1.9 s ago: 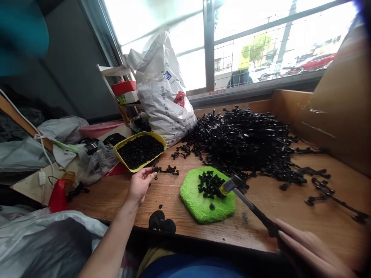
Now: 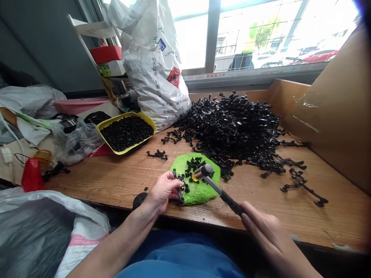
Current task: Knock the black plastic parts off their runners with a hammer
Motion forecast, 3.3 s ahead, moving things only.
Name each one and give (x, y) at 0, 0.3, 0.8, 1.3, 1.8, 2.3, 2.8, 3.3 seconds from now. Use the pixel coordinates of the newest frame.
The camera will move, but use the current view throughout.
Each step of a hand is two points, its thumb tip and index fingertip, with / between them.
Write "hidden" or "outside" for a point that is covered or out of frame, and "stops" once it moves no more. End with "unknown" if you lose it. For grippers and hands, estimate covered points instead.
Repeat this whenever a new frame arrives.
small hammer with black handle: (224, 195) (223, 193) (226, 198) (218, 199) (216, 194) (213, 192) stops
left hand: (185, 183)/(177, 180) (185, 182)/(176, 180) (184, 183)/(175, 181) (184, 183)/(174, 181) (177, 186)/(172, 182) (179, 178)/(175, 178) stops
right hand: (242, 215)/(237, 218) (245, 214)/(239, 213) (250, 220)/(248, 225) (240, 221)/(244, 230) (239, 213)/(239, 222) (233, 208)/(232, 214) (232, 209)/(230, 214) (232, 209)/(228, 212)

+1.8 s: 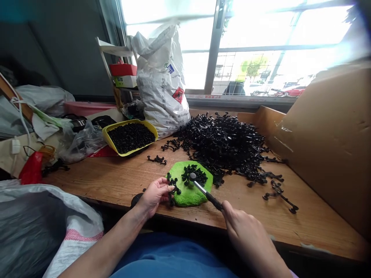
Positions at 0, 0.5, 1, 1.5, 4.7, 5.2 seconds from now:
small hammer with black handle: (209, 196) (207, 195) (206, 195) (205, 195) hidden (218, 187)
black plastic runner: (172, 188) (173, 185) (175, 185) (176, 184) (99, 200) hidden
left hand: (176, 186)/(171, 183) (178, 180)/(174, 180) (180, 179)/(176, 181) (180, 179)/(176, 182) (109, 194)/(106, 199) (115, 186)/(111, 186)
right hand: (227, 212)/(227, 220) (223, 209)/(222, 215) (222, 211)/(220, 215) (222, 210)/(218, 214) unknown

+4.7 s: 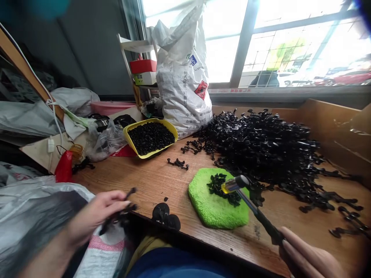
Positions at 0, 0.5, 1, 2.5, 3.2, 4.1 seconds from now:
small hammer with black handle: hidden (264, 212) (263, 210) (242, 217) (252, 213) (253, 214)
black plastic runner: (179, 164) (179, 164) (182, 167) (173, 183) (205, 191) (206, 192)
left hand: (131, 205)/(128, 209) (136, 193)/(132, 192) (180, 169)/(183, 169) (178, 180)/(176, 176) (209, 188)/(205, 183) (211, 186)/(204, 184)

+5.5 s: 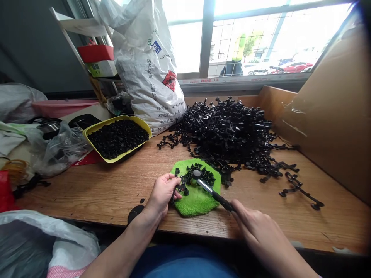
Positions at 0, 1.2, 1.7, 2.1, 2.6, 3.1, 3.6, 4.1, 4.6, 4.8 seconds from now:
small hammer with black handle: (216, 195) (222, 187) (217, 190) (217, 187) (211, 191) (220, 194) (212, 198) (211, 198) (207, 195) (205, 195)
black plastic runner: (179, 186) (180, 187) (181, 186) (181, 186) (179, 186) (179, 186) (175, 189) (175, 189) (172, 189) (169, 188)
left hand: (183, 178)/(178, 181) (180, 181)/(177, 183) (181, 180)/(178, 184) (181, 182)/(178, 184) (182, 180)/(178, 182) (182, 181)/(179, 183) (179, 182)/(175, 185) (177, 182)/(174, 186) (174, 183)/(172, 187) (173, 182)/(171, 184)
right hand: (235, 213)/(232, 215) (238, 206)/(236, 213) (234, 208)/(231, 211) (236, 206)/(232, 208) (233, 207)/(227, 209) (237, 211)/(232, 213) (233, 214)/(227, 217) (230, 213)/(221, 210) (224, 211)/(215, 207) (224, 211)/(216, 209)

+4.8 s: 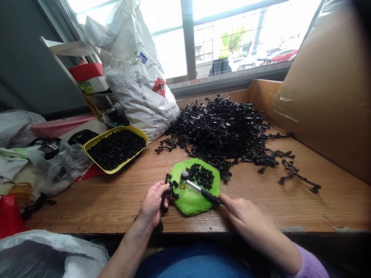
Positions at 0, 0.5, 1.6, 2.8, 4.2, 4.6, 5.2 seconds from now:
small hammer with black handle: (205, 192) (200, 191) (201, 193) (200, 195) (203, 192) (198, 190) (193, 192)
right hand: (224, 205)/(216, 205) (219, 202)/(217, 206) (218, 206)/(218, 211) (218, 207)/(216, 210) (219, 203)/(218, 208) (220, 199)/(217, 204) (217, 201)/(216, 208)

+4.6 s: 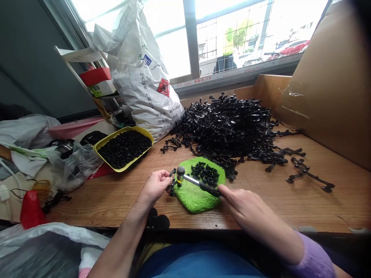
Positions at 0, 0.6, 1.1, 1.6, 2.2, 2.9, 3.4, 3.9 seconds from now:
small hammer with black handle: (203, 186) (199, 188) (215, 191) (218, 195) (220, 191) (211, 195) stops
black plastic runner: (173, 181) (172, 182) (166, 187) (164, 188) (161, 185) (162, 181) (146, 181) (149, 182)
left hand: (174, 178)/(173, 180) (175, 178)/(173, 180) (168, 180)/(169, 181) (165, 183)/(166, 181) (160, 181)/(161, 179) (160, 176)/(162, 175) (143, 176)/(146, 173) (147, 178)/(150, 175)
right hand: (225, 196)/(222, 201) (222, 198)/(221, 205) (233, 204)/(226, 205) (241, 211)/(236, 203) (243, 204)/(236, 191) (185, 182)/(177, 174) (166, 175)/(165, 185) (167, 182)/(163, 185)

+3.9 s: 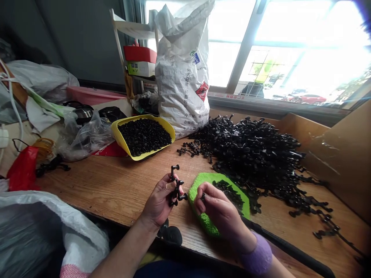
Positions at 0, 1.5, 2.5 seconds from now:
small black plastic parts: (203, 197) (199, 193) (211, 201)
right hand: (204, 196)/(200, 197) (198, 185)/(199, 191) (207, 194)/(209, 197)

